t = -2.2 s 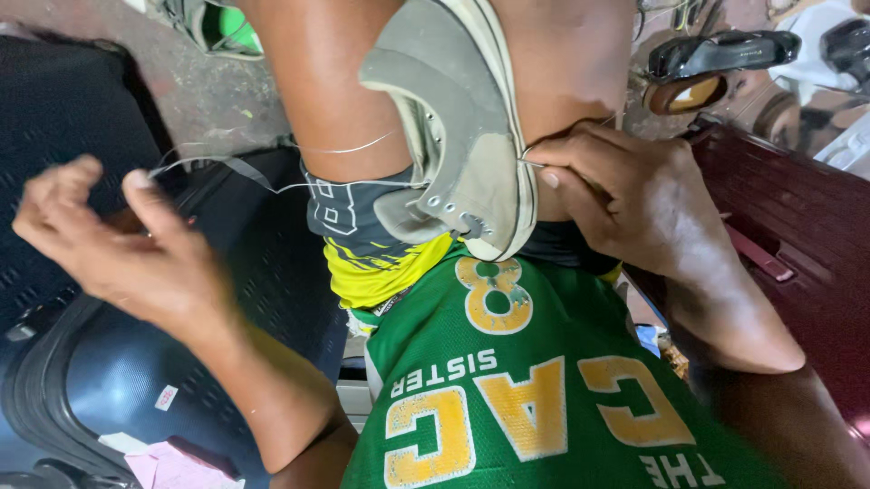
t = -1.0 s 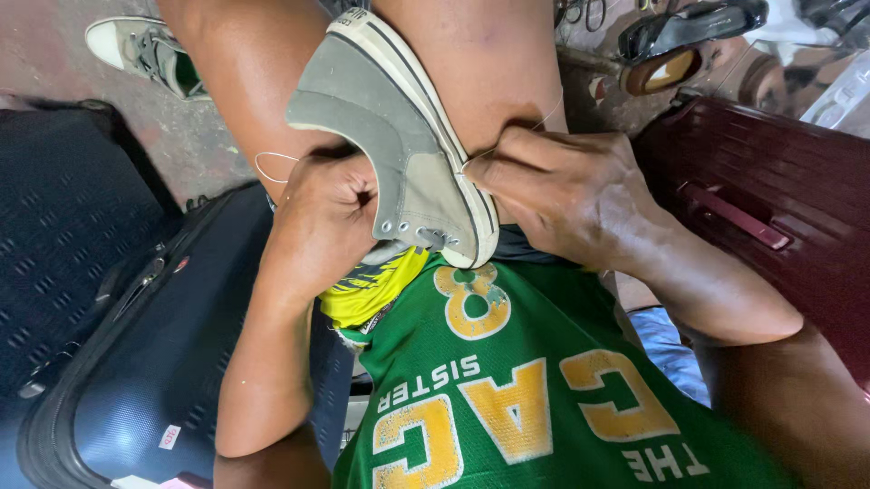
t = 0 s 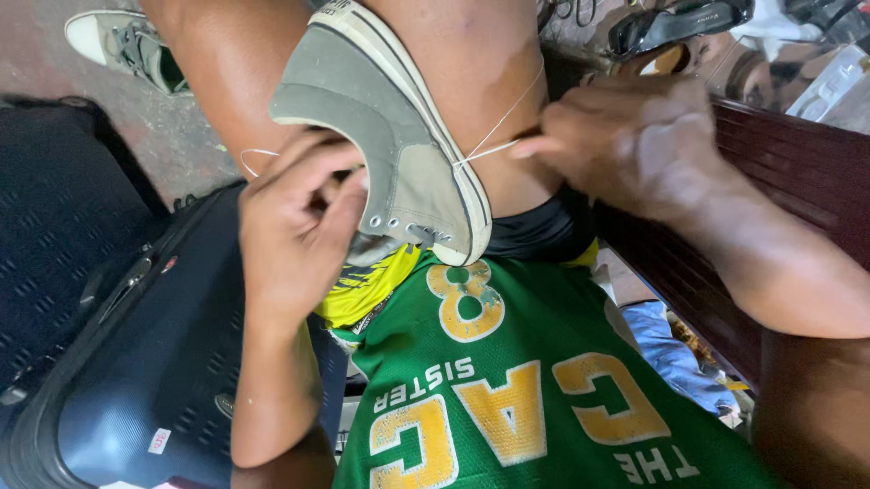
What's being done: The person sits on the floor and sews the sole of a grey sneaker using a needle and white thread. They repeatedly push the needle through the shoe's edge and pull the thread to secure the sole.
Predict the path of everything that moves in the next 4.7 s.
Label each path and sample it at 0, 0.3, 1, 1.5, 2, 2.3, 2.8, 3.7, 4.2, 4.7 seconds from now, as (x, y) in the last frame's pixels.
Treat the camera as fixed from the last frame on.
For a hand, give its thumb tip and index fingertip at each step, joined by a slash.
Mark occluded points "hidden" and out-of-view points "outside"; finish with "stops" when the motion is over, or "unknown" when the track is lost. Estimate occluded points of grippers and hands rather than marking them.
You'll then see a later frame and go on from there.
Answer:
grey canvas sneaker: (394, 133) (400, 124) (429, 125) (402, 126) (393, 120) (387, 126) (399, 128) stops
wooden-handled sewing awl: (541, 139) (553, 178) (621, 185) (574, 192) (531, 197) (507, 200) (526, 174) (503, 179) (500, 175) (553, 184)
white thread: (487, 149) (517, 152) (549, 198) (565, 117) (514, 143) (487, 195) (442, 163) (445, 178) (280, 175) (483, 154)
left hand: (358, 172)/(363, 152) (502, 216)/(488, 181) (502, 203)/(532, 115) (501, 221)/(467, 102) (499, 208)/(457, 76) (492, 206)/(445, 95) (370, 178)/(373, 165) (373, 184)/(373, 167) (164, 148)/(147, 212) (390, 183)/(374, 176)
right hand: (522, 143)/(583, 141) (540, 181)/(593, 173) (560, 203)/(564, 195) unknown

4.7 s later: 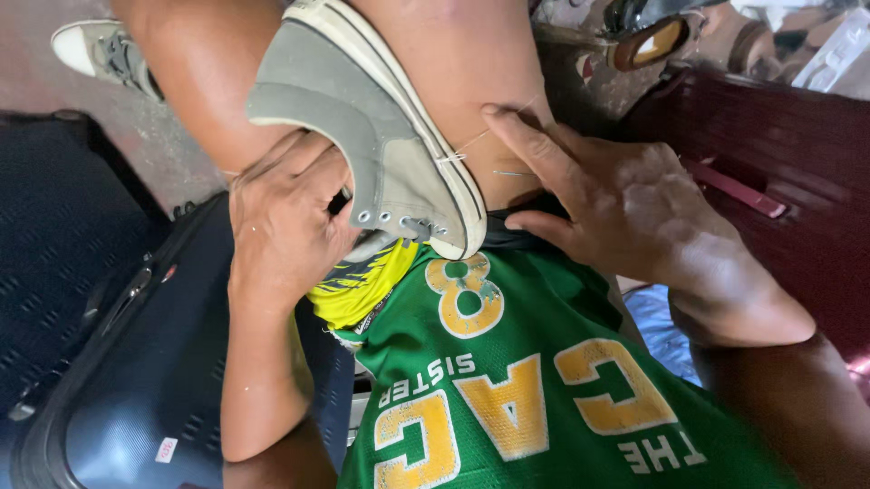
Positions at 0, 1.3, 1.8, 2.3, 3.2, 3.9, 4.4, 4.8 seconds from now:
grey canvas sneaker: (378, 125) (372, 120) (383, 133) (374, 168) (375, 159) (391, 147) (397, 159) (391, 149)
wooden-handled sewing awl: (537, 177) (515, 84) (596, 114) (535, 206) (481, 201) (474, 175) (501, 165) (511, 178)
white thread: (462, 149) (460, 157) (520, 142) (516, 152) (516, 152) (516, 152) (266, 211) (334, 232)
left hand: (371, 183)/(354, 177) (368, 194)/(355, 191) (359, 190)/(341, 173) (386, 214)/(383, 199) (391, 210)/(393, 197) (354, 209)/(357, 200) (374, 240)/(359, 191) (298, 195)/(318, 219)
right hand: (497, 221)/(483, 93) (477, 109)/(496, 142) (634, 67)/(581, 109) (529, 202)/(519, 184) (492, 213)/(459, 180) (492, 197)/(467, 165) (497, 169)/(479, 158) (504, 172)/(479, 166)

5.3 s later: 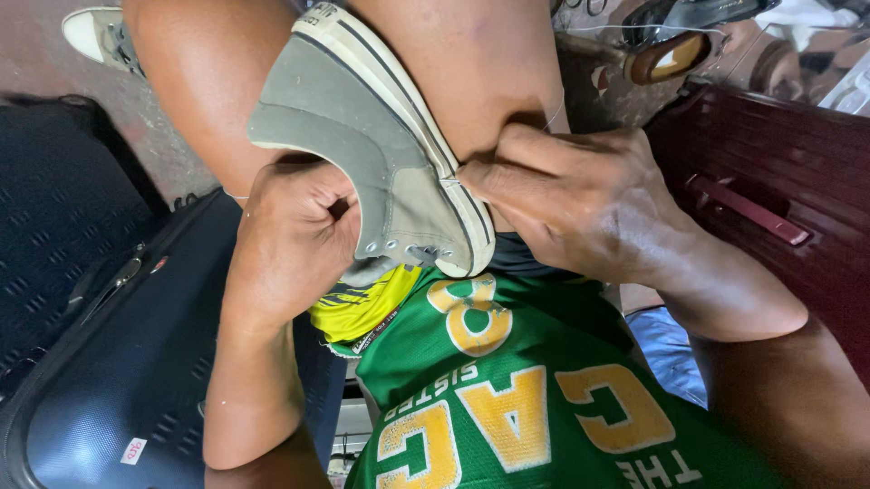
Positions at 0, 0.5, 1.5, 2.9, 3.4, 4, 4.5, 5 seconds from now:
grey canvas sneaker: (383, 144) (380, 141) (374, 137) (359, 128) (373, 135) (365, 144) (369, 148) (385, 138)
wooden-handled sewing awl: (487, 187) (475, 182) (548, 195) hidden (493, 210) (481, 196) (482, 200) (504, 184)
white thread: (451, 181) (546, 124) (513, 171) (543, 131) (462, 204) (455, 179) (416, 174) (469, 184)
left hand: (365, 193)/(376, 195) (370, 196)/(378, 192) (493, 218)/(493, 191) (478, 231)/(447, 92) (472, 222)/(436, 120) (314, 204)/(265, 253) (295, 198)/(287, 191) (355, 190)/(309, 229)
right hand: (484, 192)/(467, 168) (489, 197)/(482, 186) (528, 205)/(592, 188) unknown

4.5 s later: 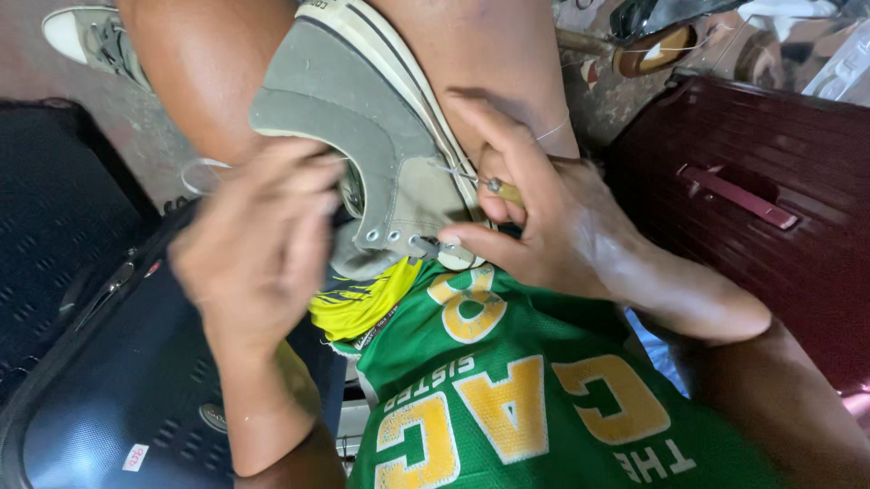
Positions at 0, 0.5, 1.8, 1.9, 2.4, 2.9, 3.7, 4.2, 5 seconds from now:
grey canvas sneaker: (383, 136) (396, 128) (393, 109) (394, 109) (391, 130) (388, 129) (384, 121) (388, 107) (389, 131)
wooden-handled sewing awl: (496, 187) (516, 171) (598, 74) (629, 74) (516, 175) (519, 171) (502, 166) (489, 142) (496, 151)
white thread: (428, 163) (477, 174) (489, 149) (544, 115) (534, 100) (534, 100) (534, 100) (534, 100) (325, 168)
left hand: (309, 189)/(301, 181) (367, 181)/(323, 220) (393, 185)/(367, 159) (421, 179)/(388, 159) (402, 185)/(407, 168) (405, 185)/(405, 166) (402, 185)/(407, 169) (419, 171)/(414, 156) (243, 208)/(234, 184)
right hand: (459, 237)/(470, 108) (480, 219)/(496, 156) (624, 60)/(564, 99) (621, 77)/(573, 83) (519, 174)/(492, 147) (526, 179)/(492, 140) (531, 177)/(477, 134) (509, 170)/(480, 119) (503, 149)/(477, 139)

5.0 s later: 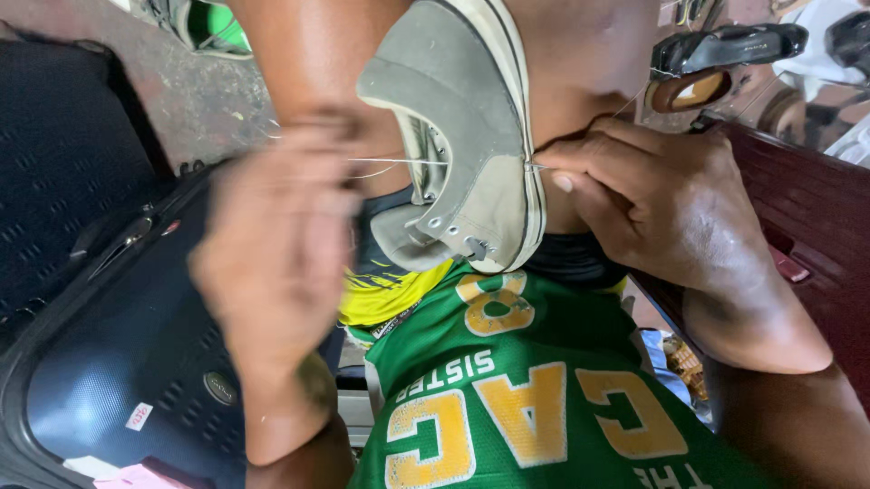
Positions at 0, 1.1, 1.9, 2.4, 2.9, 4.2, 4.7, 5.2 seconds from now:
grey canvas sneaker: (462, 136) (465, 131) (474, 132) (495, 126) (496, 112) (520, 106) stops
wooden-handled sewing awl: (564, 173) (569, 176) (566, 169) (653, 151) (642, 183) (629, 194) (607, 195) (626, 187)
white thread: (394, 162) (508, 172) (526, 159) (568, 156) (572, 186) (562, 178) (566, 183) (557, 178)
left hand: (321, 190)/(320, 165) (431, 170)/(447, 175) (443, 180)/(429, 189) (459, 185)/(444, 165) (575, 181)/(599, 142) (594, 160)/(604, 151) (614, 196)/(637, 149) (597, 172)/(605, 162)
right hand: (571, 172)/(548, 158) (565, 186)/(558, 161) (539, 182)/(613, 181) (633, 154)/(695, 162) (610, 192)/(697, 190) (586, 232)/(633, 188) (588, 197)/(610, 181) (595, 203)/(629, 192)

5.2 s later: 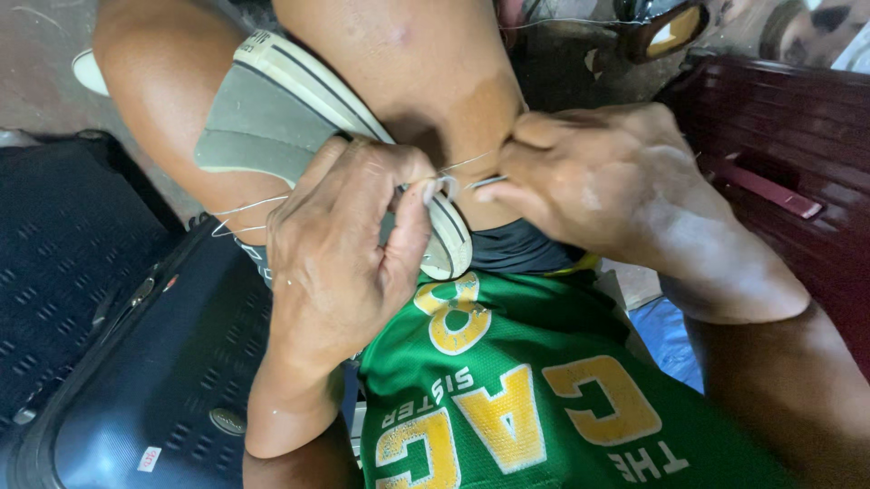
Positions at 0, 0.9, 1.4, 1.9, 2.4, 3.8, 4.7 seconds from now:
grey canvas sneaker: (326, 143) (330, 145) (316, 157) (297, 162) (314, 171) (339, 152) (347, 151)
wooden-handled sewing awl: (506, 178) (569, 179) (551, 175) (532, 170) (513, 165) (456, 176) (458, 107)
white thread: (451, 179) (465, 196) (482, 129) (426, 182) (436, 175) (430, 182) (414, 175)
left hand: (427, 181)/(420, 173) (427, 205)/(414, 125) (443, 243)/(374, 118) (431, 240)/(337, 106) (256, 210)/(259, 198) (322, 188)/(281, 225) (320, 215)/(309, 215)
right hand: (478, 201)/(512, 181) (498, 203)/(504, 189) unknown

